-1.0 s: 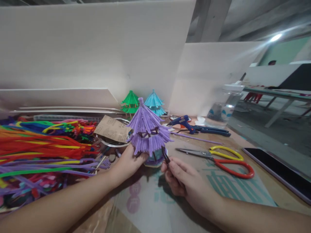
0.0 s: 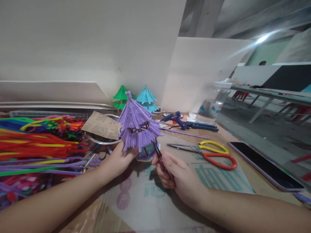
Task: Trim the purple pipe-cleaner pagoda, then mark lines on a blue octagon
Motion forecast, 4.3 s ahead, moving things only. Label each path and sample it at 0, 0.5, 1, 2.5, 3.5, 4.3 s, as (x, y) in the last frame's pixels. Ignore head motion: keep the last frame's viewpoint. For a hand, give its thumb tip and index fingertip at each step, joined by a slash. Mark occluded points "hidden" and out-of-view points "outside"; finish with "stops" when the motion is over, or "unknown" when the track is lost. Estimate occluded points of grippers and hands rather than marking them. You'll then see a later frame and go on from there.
left hand: (140, 147)/(138, 142) (141, 148)/(138, 144) (147, 149)/(145, 141) (143, 148)/(142, 143) (144, 149)/(142, 141) (146, 149)/(142, 143)

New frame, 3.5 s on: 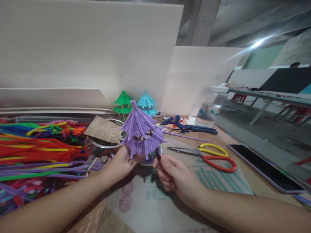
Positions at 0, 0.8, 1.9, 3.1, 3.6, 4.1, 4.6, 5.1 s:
left hand: (146, 151)/(143, 143) (147, 151)/(144, 146) (143, 151)/(140, 145) (144, 152)/(140, 150) (145, 151)/(142, 149) (144, 150)/(139, 148) (138, 149)/(138, 151) (144, 151)/(144, 148)

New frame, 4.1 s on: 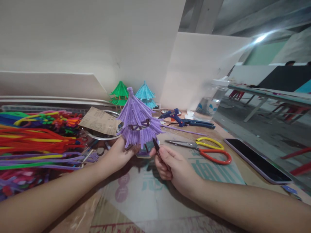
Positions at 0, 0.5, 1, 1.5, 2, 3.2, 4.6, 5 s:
left hand: (141, 143)/(136, 141) (134, 142)/(135, 144) (141, 144)/(140, 141) (142, 143)/(138, 137) (140, 144)/(138, 133) (140, 143)/(139, 136) (140, 144)/(139, 136) (141, 143)/(139, 139)

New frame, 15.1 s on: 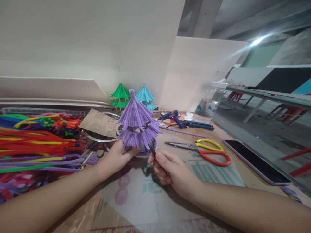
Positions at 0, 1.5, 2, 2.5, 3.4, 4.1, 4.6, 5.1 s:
small pink thread snips: (154, 154) (151, 174) (151, 174) (151, 174) (171, 151) (162, 155) (159, 149) (157, 153)
left hand: (143, 147)/(140, 142) (139, 144)/(138, 136) (139, 145)/(140, 136) (139, 145)/(138, 136) (136, 144)/(136, 142) (139, 143)/(138, 140) stops

